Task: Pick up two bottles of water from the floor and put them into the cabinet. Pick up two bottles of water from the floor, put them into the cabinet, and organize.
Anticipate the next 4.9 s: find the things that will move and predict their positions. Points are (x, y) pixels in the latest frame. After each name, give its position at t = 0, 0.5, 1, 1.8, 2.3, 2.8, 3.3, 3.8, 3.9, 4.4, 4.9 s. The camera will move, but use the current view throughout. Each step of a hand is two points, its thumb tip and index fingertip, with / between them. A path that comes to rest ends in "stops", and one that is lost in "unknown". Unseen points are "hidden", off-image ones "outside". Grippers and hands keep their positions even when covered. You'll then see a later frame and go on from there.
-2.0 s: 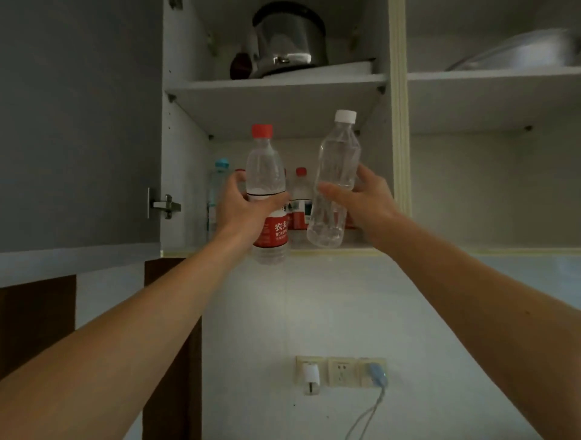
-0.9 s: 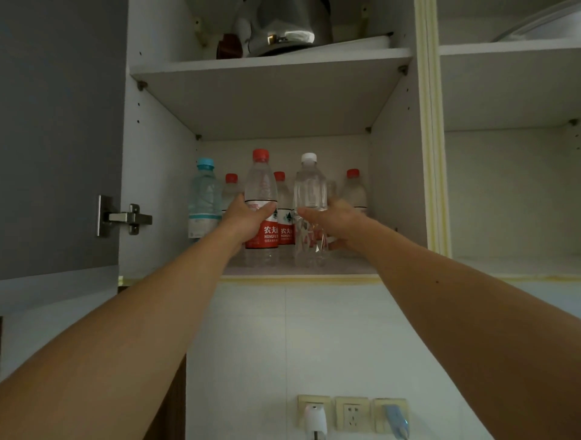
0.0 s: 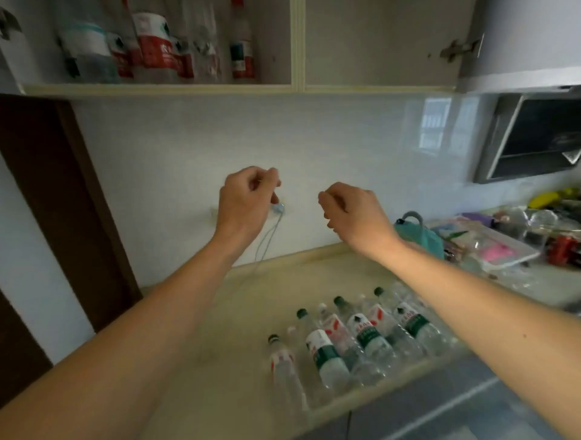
left hand: (274, 171)/(280, 189) (405, 386)/(412, 413) outside outside outside outside outside outside outside outside outside
right hand: (325, 192)/(330, 214) (448, 372)/(452, 404) outside outside outside outside outside outside outside outside outside

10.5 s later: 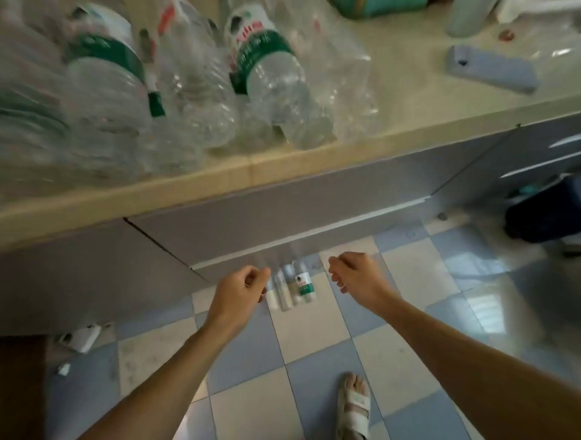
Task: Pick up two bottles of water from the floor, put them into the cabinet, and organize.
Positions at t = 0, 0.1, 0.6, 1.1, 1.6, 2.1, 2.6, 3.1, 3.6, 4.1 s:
unlabelled clear red-capped bottle: (283, 289) (283, 289) (283, 289) (283, 289) (278, 316) (275, 312) (268, 303) (266, 301) (261, 305) (226, 311)
green-capped bottle with green label: (304, 282) (304, 282) (304, 282) (304, 285) (295, 307) (291, 309) (290, 312) (291, 310) (285, 313) (247, 332)
left hand: (267, 269)/(266, 288) (279, 273)/(278, 289) (285, 287)/(277, 289) (288, 283)/(271, 272) (286, 303)/(272, 293) (280, 297)/(273, 290) (273, 307)/(266, 296) (276, 310)/(265, 294) (272, 315)/(260, 301) (242, 329)/(225, 305)
right hand: (334, 260)/(334, 278) (340, 277)/(340, 290) (316, 287)/(316, 287) (298, 276)/(305, 265) (287, 298)/(295, 290) (285, 297)/(288, 295) (291, 310)/(296, 300) (290, 318)/(302, 298) (286, 319)/(293, 304) (259, 327)/(267, 300)

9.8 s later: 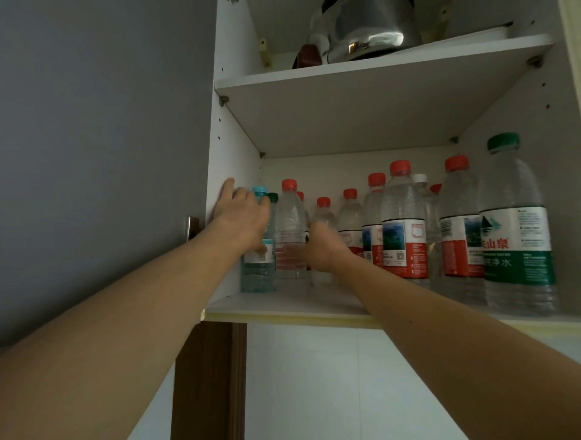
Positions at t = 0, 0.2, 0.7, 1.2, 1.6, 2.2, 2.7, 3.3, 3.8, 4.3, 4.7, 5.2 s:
red-capped bottle with red and white label: (377, 234) (377, 234) (378, 235) (375, 234) (335, 234) (324, 236) stops
clear white-capped bottle: (427, 232) (427, 232) (427, 232) (427, 232) (427, 232) (427, 232) (427, 232) (427, 232) (427, 232) (427, 232) (422, 236) (397, 238)
red-capped bottle with red and white label: (405, 232) (405, 232) (405, 234) (408, 234) (392, 233) (368, 235) (357, 236) stops
left hand: (269, 247)/(263, 196) (301, 197)/(292, 186) (376, 232)/(359, 212) (380, 254)/(362, 208) (349, 250)/(326, 187) (337, 253)/(313, 194) (330, 257)/(314, 201) (331, 258)/(318, 211) (374, 222)/(359, 198) (428, 195)/(397, 175) (434, 206)/(411, 180) (420, 209)/(369, 187)
right hand: (283, 244)/(288, 238) (337, 213)/(342, 200) (393, 256)/(422, 219) (398, 256)/(426, 212) (384, 260)/(404, 225) (359, 262)/(372, 236) (353, 261)/(368, 236) (350, 256)/(361, 237) (473, 250)/(482, 208) (503, 255)/(538, 201) (499, 257)/(537, 202) (497, 255)/(547, 210)

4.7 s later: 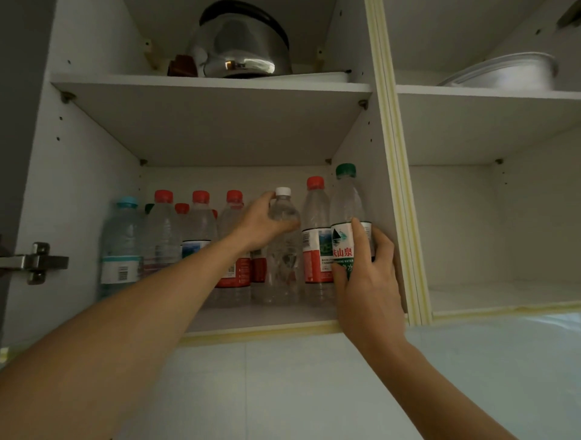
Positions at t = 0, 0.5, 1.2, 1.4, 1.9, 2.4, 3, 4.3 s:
clear white-capped bottle: (283, 247) (264, 250) stops
red-capped bottle with red and white label: (318, 240) (318, 240) (313, 242) (308, 243) (302, 245) stops
green-capped bottle with green label: (350, 236) (347, 238) (347, 237) (345, 238) (339, 241) (336, 241) (332, 242) (330, 243)
left hand: (299, 219)/(283, 195) (287, 222)/(246, 200) (318, 186)/(317, 180) (313, 188)/(309, 188) (316, 201)/(299, 165) (270, 294)/(276, 210) (290, 286)/(283, 214) (282, 288)/(282, 219)
right hand: (337, 264)/(358, 217) (336, 262)/(369, 223) (336, 262)/(369, 222) (337, 266)/(363, 224) (332, 272)/(350, 243) (332, 272)/(349, 248) (337, 271)/(343, 245) (339, 278)/(330, 220)

